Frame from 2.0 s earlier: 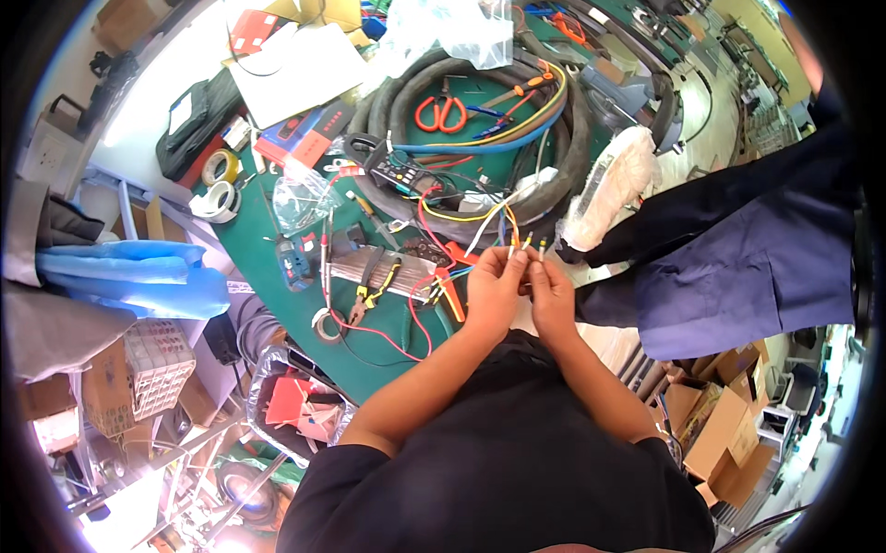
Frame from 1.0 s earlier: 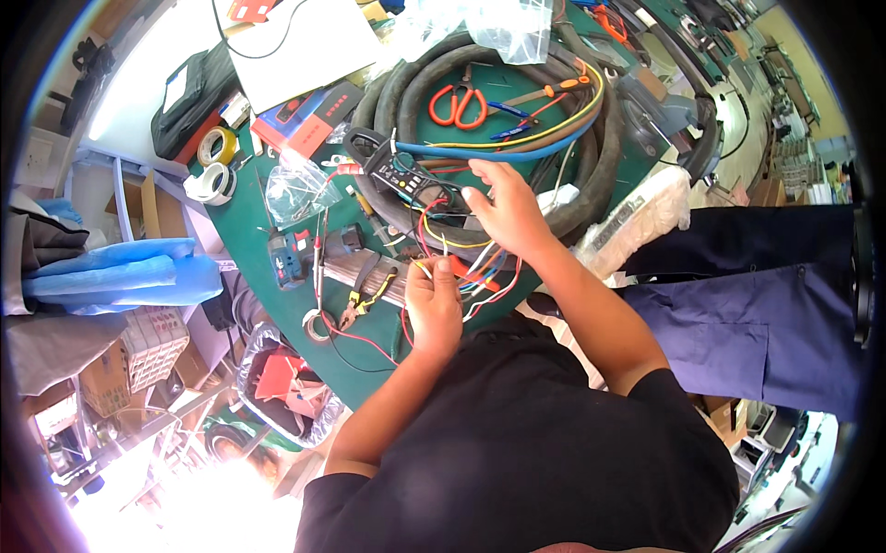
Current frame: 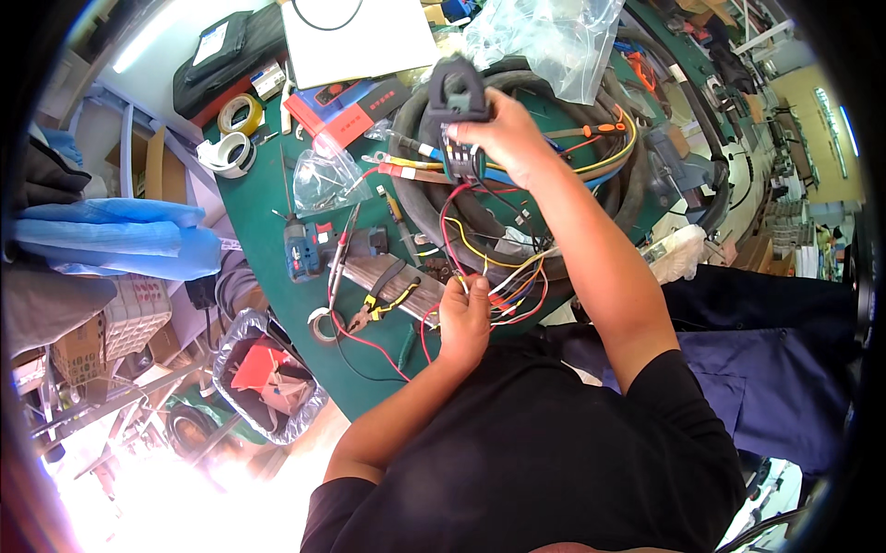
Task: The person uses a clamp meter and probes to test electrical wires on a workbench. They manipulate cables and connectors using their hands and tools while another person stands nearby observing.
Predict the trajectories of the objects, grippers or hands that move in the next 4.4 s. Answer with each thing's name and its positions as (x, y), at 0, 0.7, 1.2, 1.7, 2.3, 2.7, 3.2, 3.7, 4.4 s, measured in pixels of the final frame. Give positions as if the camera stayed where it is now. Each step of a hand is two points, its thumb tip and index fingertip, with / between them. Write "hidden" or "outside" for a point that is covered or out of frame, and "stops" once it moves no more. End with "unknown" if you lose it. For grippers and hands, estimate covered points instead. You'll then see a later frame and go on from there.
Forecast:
green and black clamp meter: (461, 124) (585, 47) (461, 108) (444, 104) (447, 113) stops
red-lead test probe: (339, 256) (339, 256) (339, 256) (339, 256) (339, 256) (339, 256) (335, 262) (348, 271) (346, 267)
black-lead test probe: (343, 263) (343, 263) (343, 263) (343, 263) (343, 263) (343, 263) (343, 263) (367, 276) (368, 282)
bunch of thin colored wires: (491, 283) (501, 286) (487, 296) (493, 302) (505, 311) (505, 308) (504, 299) (497, 301) (514, 292)
left hand: (481, 279)/(484, 288) (481, 282)/(480, 288) (462, 286)/(464, 287) (492, 312)/(494, 318) (495, 312)/(502, 321) (493, 306)/(504, 316) (494, 302)/(499, 307) (484, 299)/(491, 301) (501, 293)/(508, 300)
right hand: (451, 131)/(452, 109) (625, 25)/(615, 4) (455, 87)/(459, 84) (440, 83)/(441, 94) (437, 290)/(432, 281) (457, 291)/(461, 281) (458, 257)/(459, 245) (507, 149)/(506, 150) (456, 362)/(460, 357)

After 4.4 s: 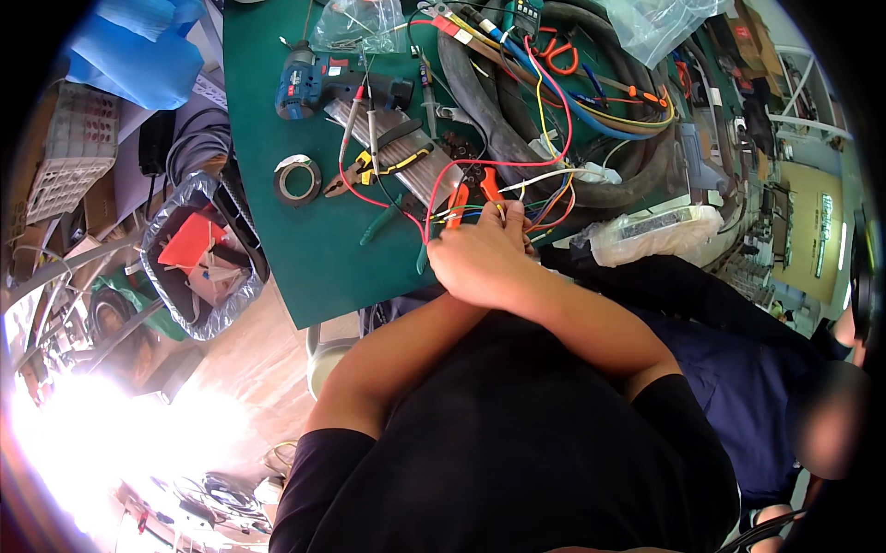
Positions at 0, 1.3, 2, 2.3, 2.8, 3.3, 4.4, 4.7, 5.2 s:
red-lead test probe: (352, 118) (352, 118) (352, 118) (352, 118) (345, 119) (340, 142) (319, 177) (319, 165) (313, 198)
black-lead test probe: (372, 135) (376, 145) (384, 105) (379, 111) (351, 136) (340, 170) (320, 201) (315, 187) (327, 219)
bunch of thin colored wires: (529, 205) (539, 198) (546, 191) (542, 199) (535, 199) stops
green-handled crimping pliers: (403, 221) (403, 221) (393, 160) (373, 172) (377, 193) stops
left hand: (516, 200)/(518, 211) (531, 216)/(527, 212) (531, 215)/(526, 206) (516, 197)/(519, 206) (514, 199)/(516, 207) (519, 203)/(521, 210) stops
right hand: (448, 261)/(454, 257) (411, 207)/(400, 195) (396, 161)/(400, 143) (373, 203)/(379, 179) (344, 217)/(350, 205) (362, 247)/(358, 229) (324, 231)/(346, 214) (319, 216)/(336, 208) (326, 253)/(342, 244)

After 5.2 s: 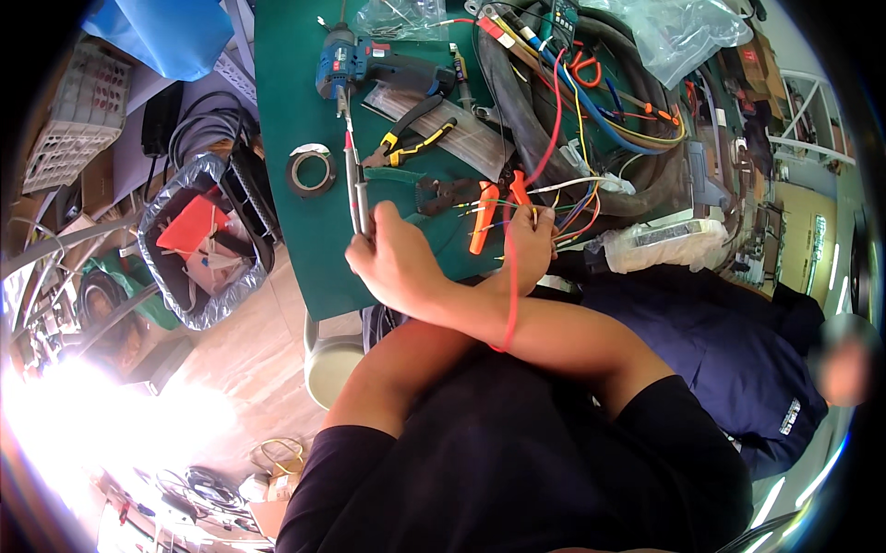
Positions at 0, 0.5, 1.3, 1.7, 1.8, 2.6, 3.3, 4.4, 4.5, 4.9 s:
red-lead test probe: (352, 180) (714, 223) (695, 256) (681, 244) (677, 240) (614, 221) (615, 222) (606, 220) (599, 214) (594, 212)
black-lead test probe: (364, 203) (727, 252) (678, 277) (660, 268) (658, 268) (670, 253) (681, 249) (615, 214) (597, 211) (595, 207)
bunch of thin colored wires: (558, 207) (560, 199) (596, 193) (601, 192) (601, 190) (584, 186) (584, 185) (576, 180) (571, 175) (567, 173)
left hand: (551, 208)/(549, 216) (551, 186)/(547, 194) (594, 170)/(590, 169) (599, 160)/(596, 165) (598, 159)/(595, 165) (575, 141)/(568, 145) (572, 145)/(568, 149) (566, 143)/(564, 148) (561, 138)/(560, 140) (558, 135)/(556, 136)
right hand: (358, 239)/(375, 231) (708, 282)/(691, 240) (659, 290)/(652, 265) (643, 282)/(631, 259) (640, 281)/(628, 258) (682, 246)/(662, 219) (709, 237)/(689, 205) (621, 203)/(599, 200) (606, 200)/(587, 202) (599, 198)/(585, 210)

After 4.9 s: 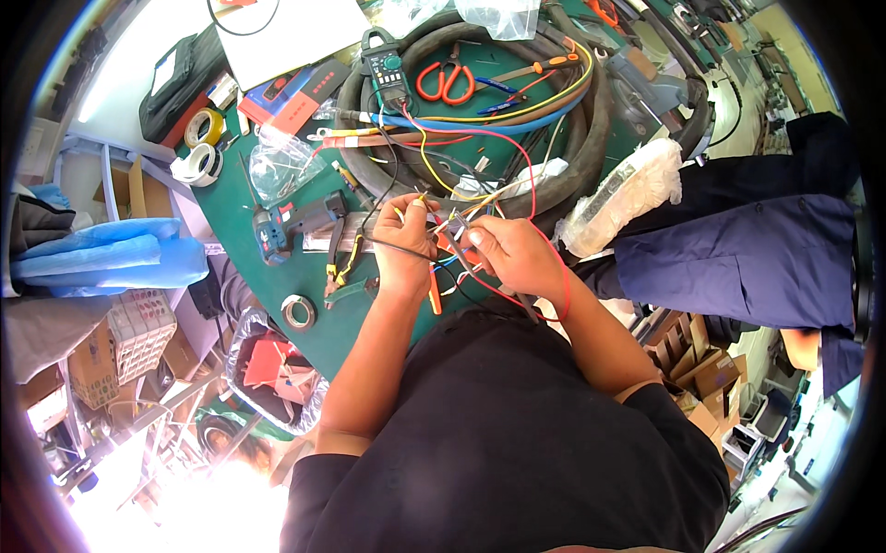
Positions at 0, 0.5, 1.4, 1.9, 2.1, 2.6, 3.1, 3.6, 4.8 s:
red-lead test probe: (462, 257) (462, 255) (497, 277) (498, 282) (503, 286) (508, 274) (504, 268) (506, 275) (514, 282)
left hand: (416, 201)/(421, 199) (419, 203)/(423, 202) (419, 215)/(423, 213) (424, 220)/(426, 220) (425, 220)/(426, 220) (435, 219)/(440, 212) (440, 221)/(446, 217) (437, 220)/(442, 218) (430, 215)/(436, 212)
right hand: (471, 236)/(473, 248) (469, 232)/(474, 245) (473, 230)/(445, 242) (456, 246)/(447, 264) (453, 249)/(450, 267) (468, 244)/(467, 262) (476, 243)/(485, 262) (476, 244)/(475, 259) (478, 242)/(468, 244)

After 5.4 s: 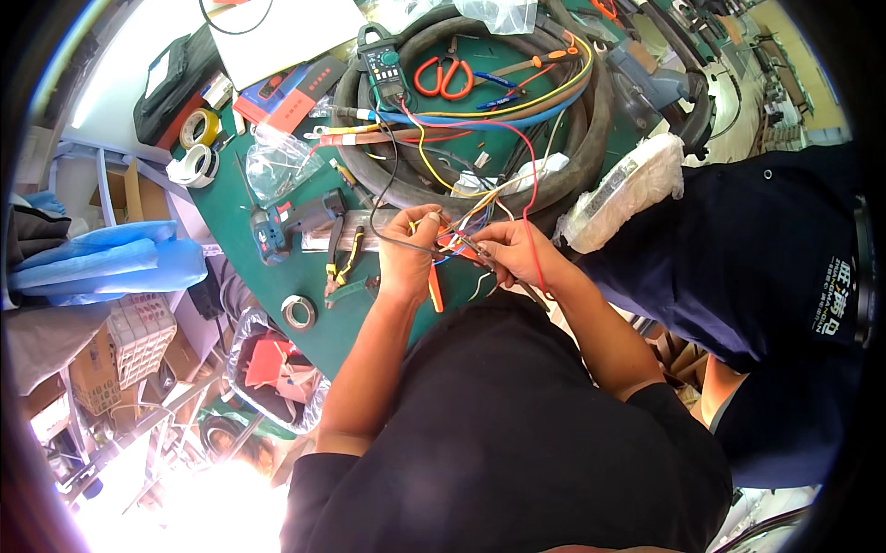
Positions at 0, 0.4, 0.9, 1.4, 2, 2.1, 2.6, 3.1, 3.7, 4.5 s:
left hand: (433, 213)/(438, 210) (435, 212)/(441, 209) (439, 215)/(441, 212) (431, 212)/(438, 202) (424, 207)/(425, 203) (421, 207)/(421, 205) (414, 206)/(422, 213) (428, 208)/(432, 218) stops

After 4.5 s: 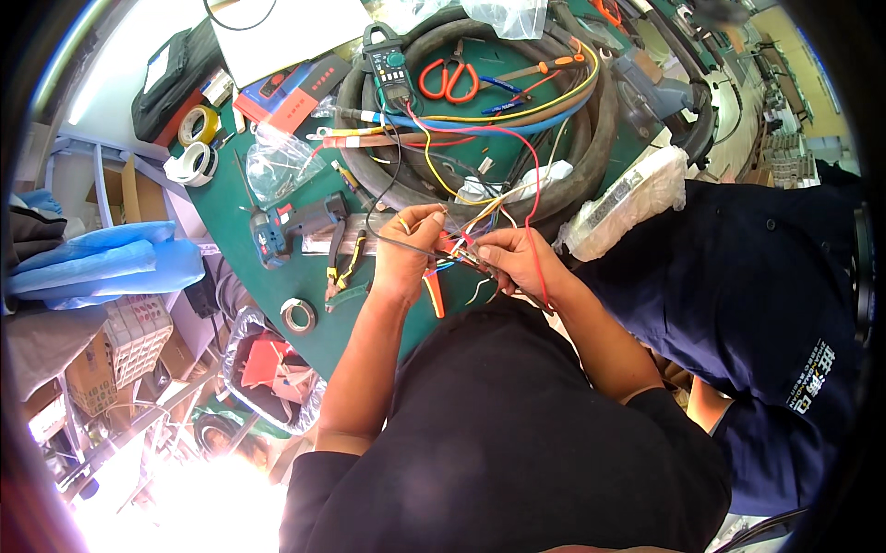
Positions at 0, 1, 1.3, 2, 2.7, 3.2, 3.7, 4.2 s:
red-lead test probe: (508, 282) (504, 280) (470, 248) (469, 250) stops
left hand: (439, 214)/(442, 211) (437, 214)/(439, 211) (424, 207)/(427, 204) (424, 205)/(426, 201) (420, 202)/(423, 200) (421, 203)/(421, 201) (426, 209)/(427, 207) (426, 210)/(426, 207)
right hand: (483, 251)/(471, 256) (479, 250)/(470, 253) (483, 257)/(475, 246) (476, 265)/(475, 250) (478, 261)/(477, 250) (472, 271)/(473, 254) stops

